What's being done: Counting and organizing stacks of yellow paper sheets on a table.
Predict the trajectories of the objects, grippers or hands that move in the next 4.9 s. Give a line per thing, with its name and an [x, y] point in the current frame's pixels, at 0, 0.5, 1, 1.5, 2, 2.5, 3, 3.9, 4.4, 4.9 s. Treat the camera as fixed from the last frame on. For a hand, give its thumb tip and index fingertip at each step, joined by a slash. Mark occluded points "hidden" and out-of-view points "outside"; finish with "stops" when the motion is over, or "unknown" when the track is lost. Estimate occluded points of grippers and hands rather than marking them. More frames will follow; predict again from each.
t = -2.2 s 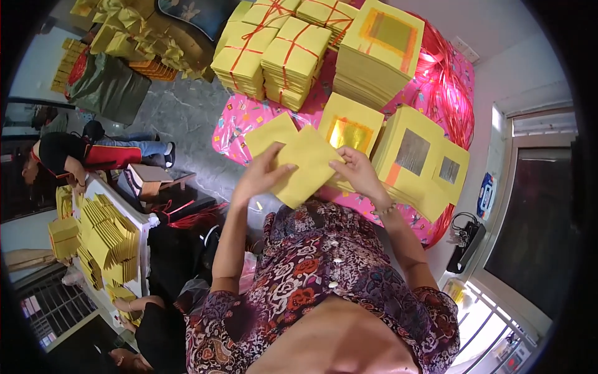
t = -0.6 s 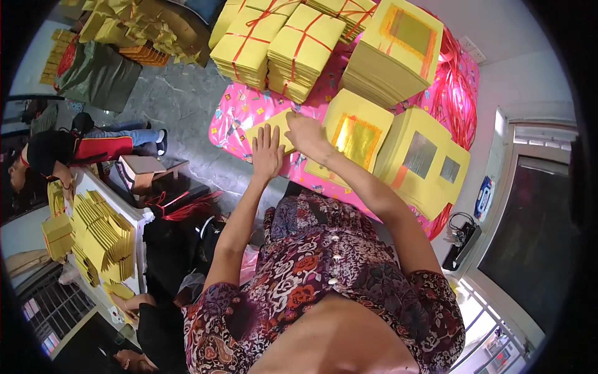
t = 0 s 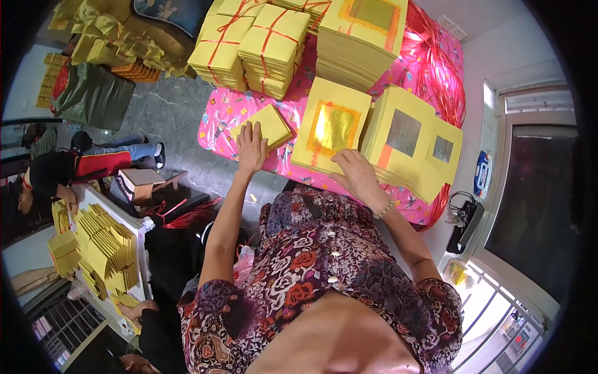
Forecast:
bundle of yellow gold-foil paper sheets: [333, 125] [333, 125] [333, 124] [335, 123] [323, 140] [321, 129] [320, 128] [332, 118] [334, 127] [331, 126]
left hand: [265, 140]/[256, 122] [275, 141]/[273, 126] [302, 157]/[304, 151] [308, 158]/[306, 140] [299, 173]/[314, 157] [307, 135]/[294, 118] [306, 126]/[296, 113] [310, 130]/[308, 116] [323, 130]/[319, 108] [318, 126]/[317, 112]
right hand: [333, 175]/[337, 161] [334, 165]/[337, 163] [335, 160]/[337, 160] [341, 159]/[339, 153] [339, 174]/[334, 169] [332, 121]/[333, 113] [331, 118]/[333, 111] [338, 134]/[341, 118] [337, 142]/[337, 126] [336, 133]/[340, 117]

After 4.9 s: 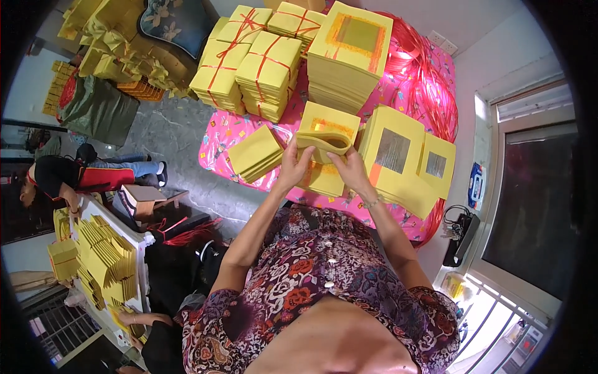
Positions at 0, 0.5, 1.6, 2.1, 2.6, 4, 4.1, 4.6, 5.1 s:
bundle of yellow gold-foil paper sheets: [323, 147] [331, 144] [339, 149] [341, 153] [338, 162] [348, 154] [347, 154] [342, 149] [336, 164]
left hand: [312, 147]/[311, 134] [320, 138]/[320, 125] [326, 140]/[328, 124] [327, 144]/[328, 128] [326, 152]/[327, 134] [337, 144]/[341, 131] [337, 143]/[340, 130] [331, 139]/[333, 126] [325, 153]/[325, 143]
right hand: [329, 153]/[333, 139] [339, 147]/[338, 132] [365, 137]/[356, 123] [370, 139]/[360, 127] [371, 142]/[369, 151] [365, 170]/[369, 189] [364, 168]/[369, 188] [357, 177]/[367, 196] [370, 144]/[361, 146]

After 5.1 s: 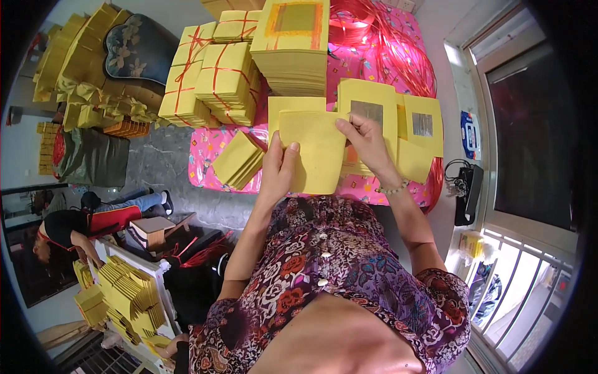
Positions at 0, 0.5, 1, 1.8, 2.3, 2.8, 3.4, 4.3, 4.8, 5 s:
bundle of yellow gold-foil paper sheets: [311, 151] [284, 150] [257, 160] [236, 157] [237, 156] [234, 152] stops
left hand: [295, 143]/[295, 133] [277, 143]/[277, 128] [257, 163]/[255, 147] [232, 152]/[236, 149] [236, 151]/[240, 143] [235, 148]/[232, 141] [237, 149]/[234, 144] [282, 171]/[282, 167] stops
right hand: [339, 121]/[332, 126] [314, 160]/[312, 162] [294, 185]/[292, 184] [319, 181]/[316, 178] [319, 184]/[317, 180] [319, 181]/[318, 169] [315, 173]/[318, 170] [312, 166]/[318, 167] [311, 171]/[318, 168] [311, 180]/[313, 165]

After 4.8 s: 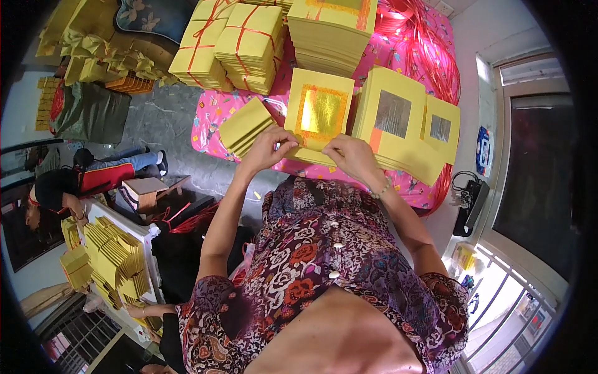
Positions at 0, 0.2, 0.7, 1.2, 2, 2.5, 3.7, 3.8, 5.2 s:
bundle of yellow gold-foil paper sheets: [320, 112] [319, 112] [320, 112] [320, 110] [320, 119] [317, 120] [336, 105] [337, 105] [348, 119]
left hand: [294, 145]/[294, 143] [295, 145]/[294, 143] [297, 153]/[296, 145] [299, 148]/[297, 142] [289, 155]/[305, 141] [294, 155]/[303, 142] [313, 124]/[308, 114] [314, 125]/[307, 112] [323, 120]/[320, 109]
right hand: [326, 153]/[332, 151] [323, 162]/[329, 147] [325, 158]/[332, 151] [323, 158]/[329, 146] [333, 155]/[330, 148] [335, 176]/[317, 143] [329, 122]/[333, 111] [332, 123]/[335, 111] [342, 133]/[349, 112]

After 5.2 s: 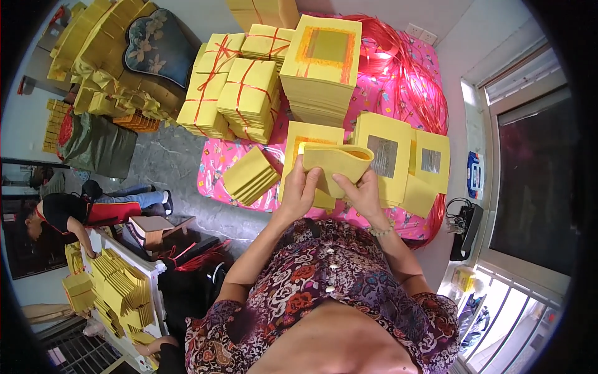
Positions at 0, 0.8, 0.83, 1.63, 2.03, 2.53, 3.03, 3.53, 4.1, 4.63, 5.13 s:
bundle of yellow gold-foil paper sheets: [335, 166] [329, 171] [328, 171] [312, 175] [302, 175] [290, 176] [278, 180] [271, 205] [247, 170] [254, 172] [254, 170]
left hand: [317, 167]/[314, 157] [313, 166]/[312, 150] [313, 166]/[312, 149] [297, 169]/[298, 156] [287, 170]/[287, 157] [277, 175]/[277, 163] [262, 183]/[261, 173] [261, 201]/[258, 192] [235, 169]/[227, 164] [241, 174]/[232, 168] [240, 174]/[232, 167]
right hand: [334, 176]/[340, 157] [352, 152]/[349, 141] [352, 151]/[349, 142] [329, 171]/[328, 173] [319, 180]/[319, 182] [313, 193]/[312, 191] [306, 202]/[307, 202] [294, 190]/[293, 183] [267, 162]/[275, 148] [277, 164]/[276, 155] [272, 167]/[275, 159]

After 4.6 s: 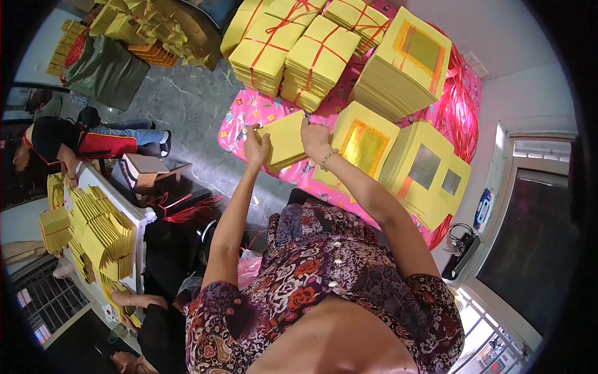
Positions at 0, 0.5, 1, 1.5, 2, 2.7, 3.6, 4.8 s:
bundle of yellow gold-foil paper sheets: [360, 147] [360, 147] [360, 147] [360, 147] [360, 146] [361, 144] [350, 153] [347, 149]
left hand: [266, 135]/[257, 126] [265, 134]/[258, 125] [255, 127]/[248, 119] [301, 147]/[300, 137] [327, 176]/[330, 170] [330, 167]/[330, 162] [336, 160]/[334, 143] [332, 147]/[322, 128]
right hand: [307, 135]/[309, 125] [303, 137]/[308, 130] [349, 183]/[354, 170] [350, 188]/[353, 183] [352, 179]/[354, 181] [358, 172]/[362, 173] [367, 148]/[369, 150] [356, 145]/[366, 134]

